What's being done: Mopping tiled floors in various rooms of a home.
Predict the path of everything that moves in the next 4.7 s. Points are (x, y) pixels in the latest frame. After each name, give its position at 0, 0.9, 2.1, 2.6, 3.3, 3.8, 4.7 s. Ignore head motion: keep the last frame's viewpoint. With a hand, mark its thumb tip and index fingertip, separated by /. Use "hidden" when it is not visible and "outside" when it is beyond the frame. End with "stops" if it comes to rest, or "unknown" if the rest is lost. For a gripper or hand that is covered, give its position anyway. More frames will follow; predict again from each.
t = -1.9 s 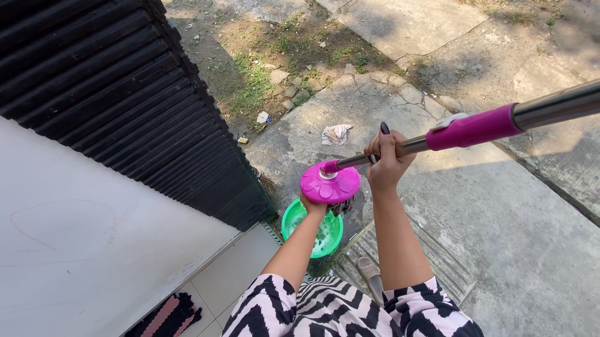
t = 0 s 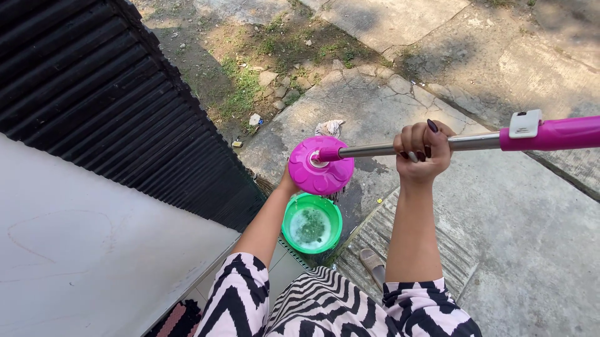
pink spin mop with steel handle: (464, 143) (460, 152) (454, 155) (466, 159) (454, 154) (475, 155) (466, 161)
left hand: (300, 153)/(313, 150) (330, 202)/(298, 180) (341, 210)/(310, 187) (320, 169)/(319, 155) (344, 209)/(316, 185) (310, 156)/(316, 147) (338, 218)/(309, 192)
right hand: (434, 129)/(430, 139) (427, 133)/(425, 149) (416, 139)/(418, 154) (429, 145)/(433, 161) (422, 136)/(424, 148) (442, 138)/(444, 157) (430, 144)/(433, 159)

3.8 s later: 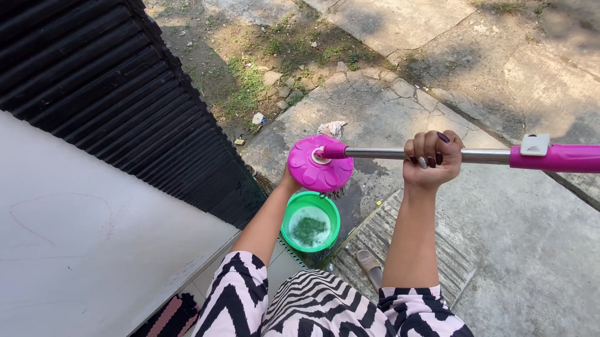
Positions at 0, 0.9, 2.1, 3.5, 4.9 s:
pink spin mop with steel handle: (476, 156) (466, 161) (444, 154) outside hidden
left hand: (313, 154)/(319, 145) (338, 216)/(310, 190) (320, 202)/(301, 176) outside outside
right hand: (443, 138)/(444, 157) (431, 143)/(434, 158) (402, 150)/(409, 163) outside unknown

